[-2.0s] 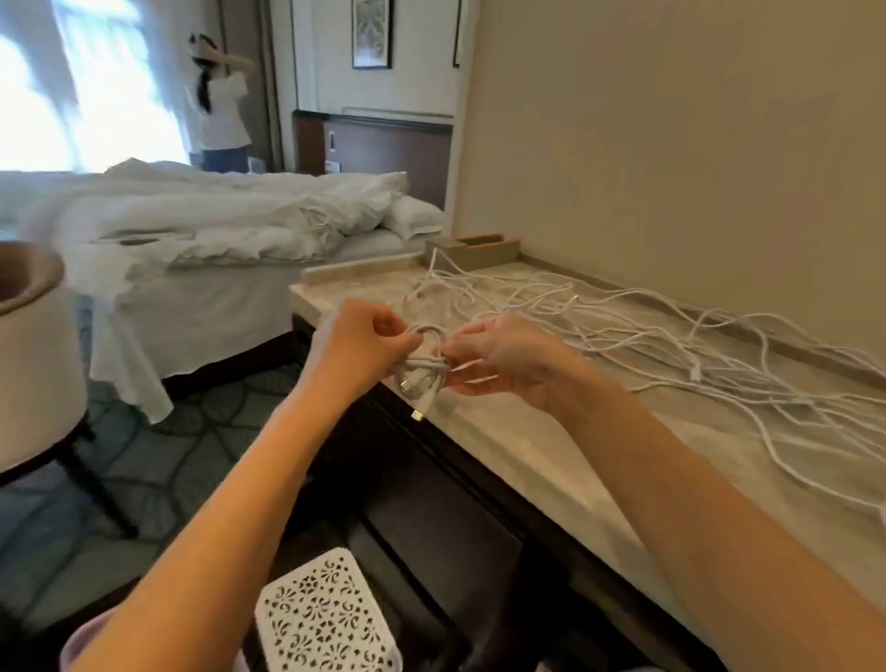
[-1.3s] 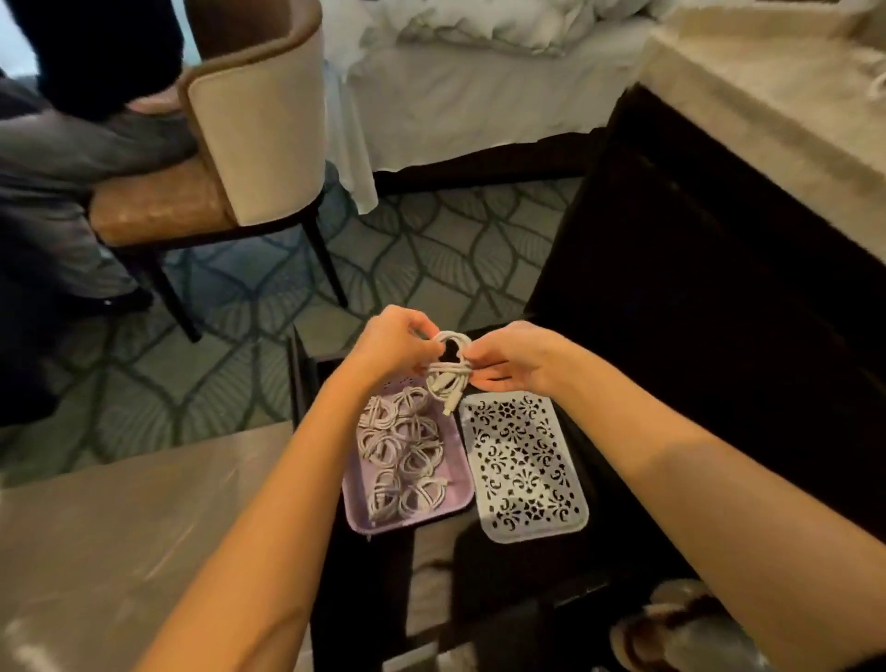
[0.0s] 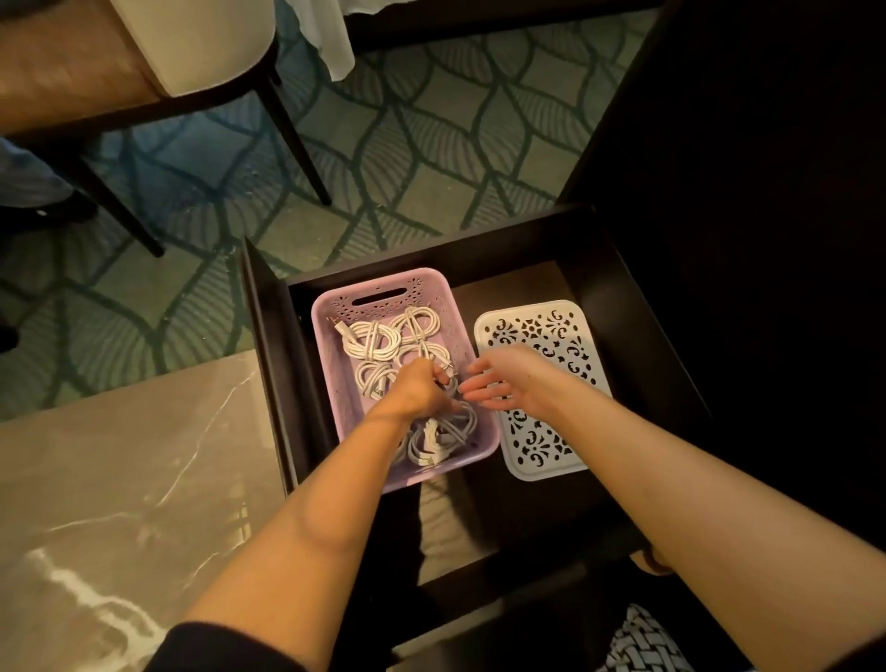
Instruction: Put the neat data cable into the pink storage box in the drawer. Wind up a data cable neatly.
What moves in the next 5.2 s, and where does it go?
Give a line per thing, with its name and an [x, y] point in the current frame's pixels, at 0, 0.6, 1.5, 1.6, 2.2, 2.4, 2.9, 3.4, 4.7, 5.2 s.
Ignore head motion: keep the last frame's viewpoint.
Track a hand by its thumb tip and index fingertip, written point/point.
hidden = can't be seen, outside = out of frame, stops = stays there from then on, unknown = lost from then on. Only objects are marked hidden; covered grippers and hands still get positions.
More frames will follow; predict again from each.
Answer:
left hand: [461, 409]/[453, 395] [447, 305]/[460, 314] unknown
right hand: [476, 370]/[464, 378] [539, 322]/[524, 322] unknown

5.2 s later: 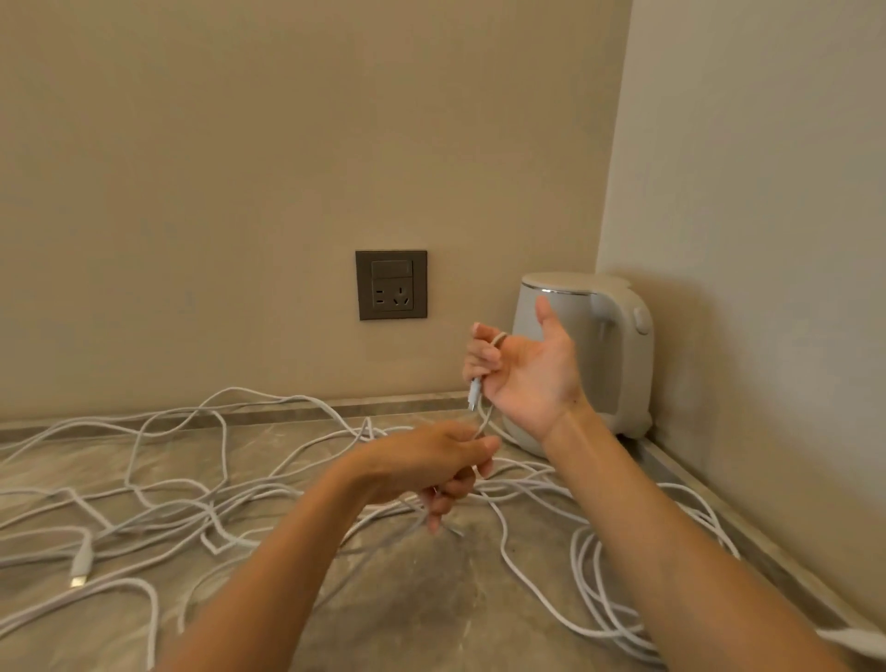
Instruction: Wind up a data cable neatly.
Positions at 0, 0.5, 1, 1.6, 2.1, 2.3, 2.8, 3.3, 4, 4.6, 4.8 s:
white data cable: [483, 405] [460, 390] [448, 364] [490, 385] [467, 394] [463, 387] [476, 383] [477, 370] [479, 394] [477, 388] [471, 386]
left hand: [498, 438]/[485, 468] [449, 366]/[438, 392] [427, 332]/[422, 375] [490, 425]/[475, 465] [464, 364]/[447, 380] [453, 346]/[422, 364] [468, 410]/[466, 449] [475, 422]/[467, 453] [447, 330]/[423, 360] [449, 326]/[423, 354] [449, 330]/[430, 375]
right hand: [533, 289]/[475, 330] [482, 301]/[455, 399] [473, 291]/[478, 367] [528, 289]/[489, 336] [473, 304]/[458, 406] [480, 294]/[477, 393] [529, 293]/[489, 327] [510, 285]/[452, 356] [466, 293]/[465, 407] [480, 300]/[486, 416] [477, 302]/[475, 403]

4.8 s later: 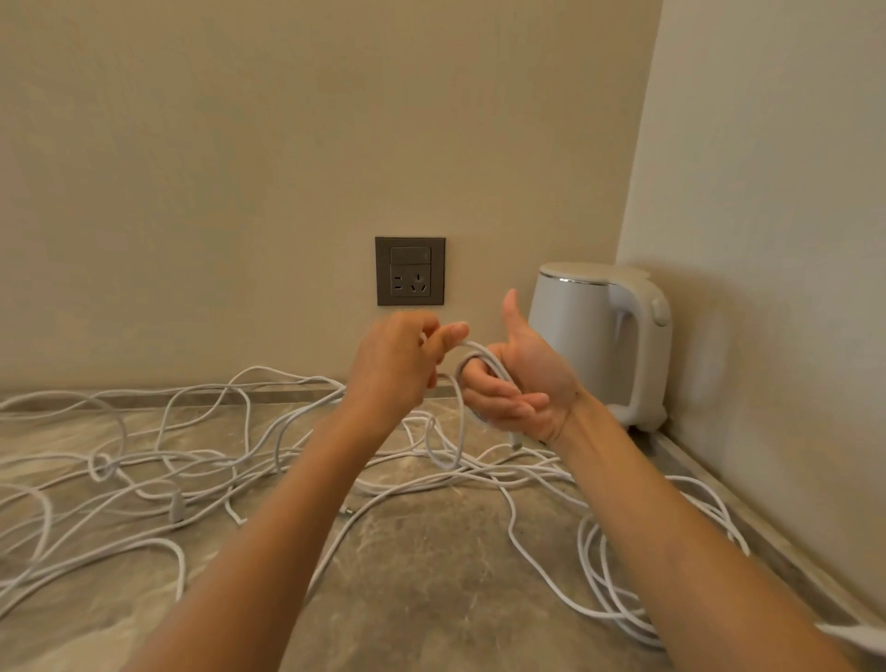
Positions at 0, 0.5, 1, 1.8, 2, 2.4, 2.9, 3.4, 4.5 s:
white data cable: [485, 370] [489, 358] [509, 353] [484, 363] [482, 357] [484, 338] [463, 303] [476, 349] [448, 371]
left hand: [465, 316]/[444, 360] [473, 399]/[478, 415] [479, 409]/[460, 436] [463, 323]/[446, 360] [453, 326]/[452, 361] [425, 401]/[440, 398] [405, 359]/[387, 383] [385, 329]/[379, 357] [431, 320]/[433, 357]
right hand: [494, 289]/[488, 387] [541, 290]/[487, 312] [531, 282]/[484, 355] [505, 279]/[502, 373] [525, 269]/[484, 337] [542, 277]/[481, 285] [436, 238]/[432, 318] [505, 294]/[486, 317] [463, 298]/[476, 357]

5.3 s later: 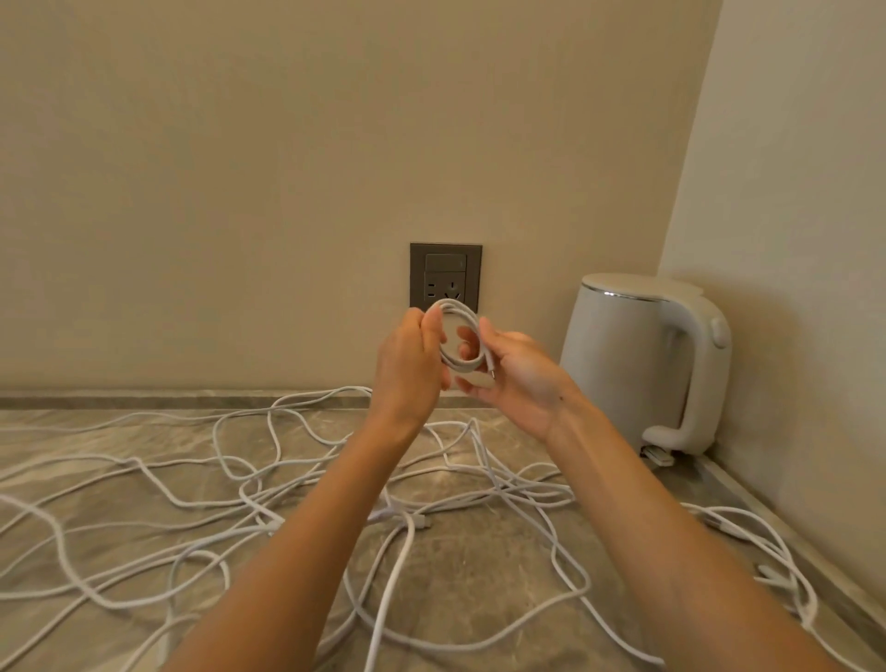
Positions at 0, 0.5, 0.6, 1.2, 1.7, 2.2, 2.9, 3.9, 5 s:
white data cable: [460, 337] [464, 345] [465, 347] [509, 325] [507, 356] [466, 414] [495, 332] [466, 388] [463, 361]
left hand: [431, 299]/[446, 335] [429, 311]/[444, 331] [424, 302]/[439, 323] [498, 357]/[500, 390] [458, 363]/[456, 382] [451, 338]/[441, 368] [479, 368]/[477, 396] [444, 342]/[455, 347] [442, 360]/[446, 349]
right hand: [475, 319]/[453, 335] [484, 324]/[474, 349] [483, 324]/[474, 349] [532, 308]/[520, 315] [510, 326]/[517, 340] [469, 387]/[470, 402] [508, 323]/[507, 325] [460, 366]/[455, 385] [470, 346]/[456, 356]

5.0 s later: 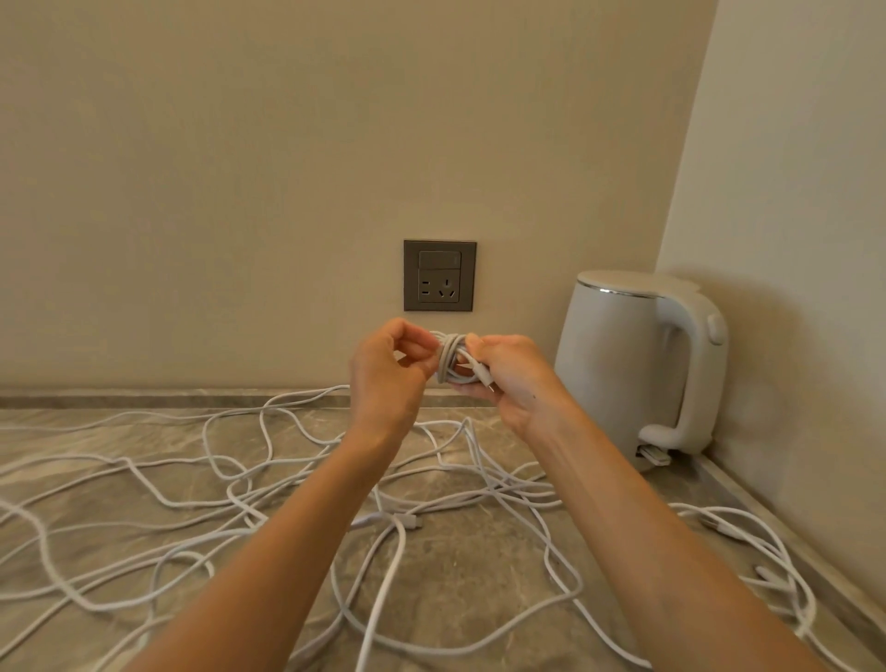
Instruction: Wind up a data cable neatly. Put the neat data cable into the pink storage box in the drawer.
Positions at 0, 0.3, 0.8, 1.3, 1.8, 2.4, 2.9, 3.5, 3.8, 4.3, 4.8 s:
white data cable: [455, 359] [452, 352] [458, 359] [448, 355] [440, 349] [437, 337] [437, 334] [259, 392] outside hidden hidden
left hand: [434, 358]/[437, 346] [433, 349]/[440, 364] [456, 364]/[444, 378] [431, 348]/[436, 350] [418, 328]/[423, 338] [455, 329]/[450, 336] [423, 303]/[403, 283] [212, 357]/[248, 333] outside unknown
right hand: [463, 343]/[448, 354] [466, 337]/[449, 348] [470, 343]/[454, 353] [458, 337]/[439, 349] [455, 336]/[436, 345] [453, 328]/[432, 330] [457, 331]/[432, 332] [285, 397]/[266, 398] outside unknown

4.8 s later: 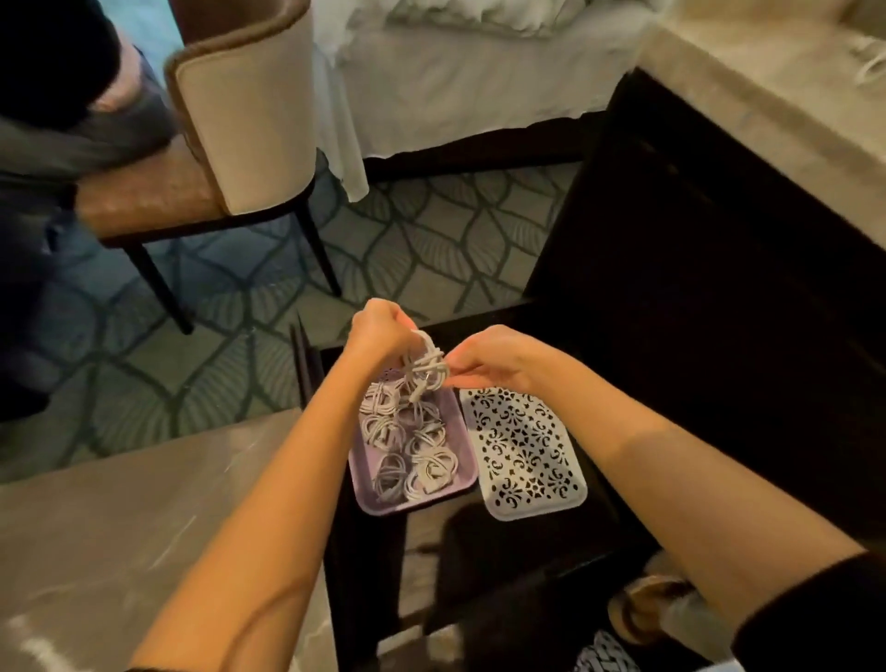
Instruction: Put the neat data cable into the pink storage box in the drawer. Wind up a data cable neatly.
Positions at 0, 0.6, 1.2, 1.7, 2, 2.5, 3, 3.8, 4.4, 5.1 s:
white data cable: [425, 369] [413, 427] [421, 435] [427, 442] [421, 430] [420, 424] [412, 404] hidden hidden hidden
left hand: [417, 339]/[417, 337] [393, 423]/[385, 414] [404, 442]/[397, 438] [407, 448]/[405, 447] [405, 440]/[408, 434] [396, 437]/[404, 425] [385, 411]/[393, 404] [461, 293]/[475, 299] outside unknown
right hand: [452, 369]/[445, 368] [437, 405]/[426, 404] [443, 401]/[438, 407] [447, 401]/[439, 408] [446, 403]/[438, 412] [446, 404]/[438, 412] [446, 400]/[437, 410] [531, 318]/[522, 319] outside unknown

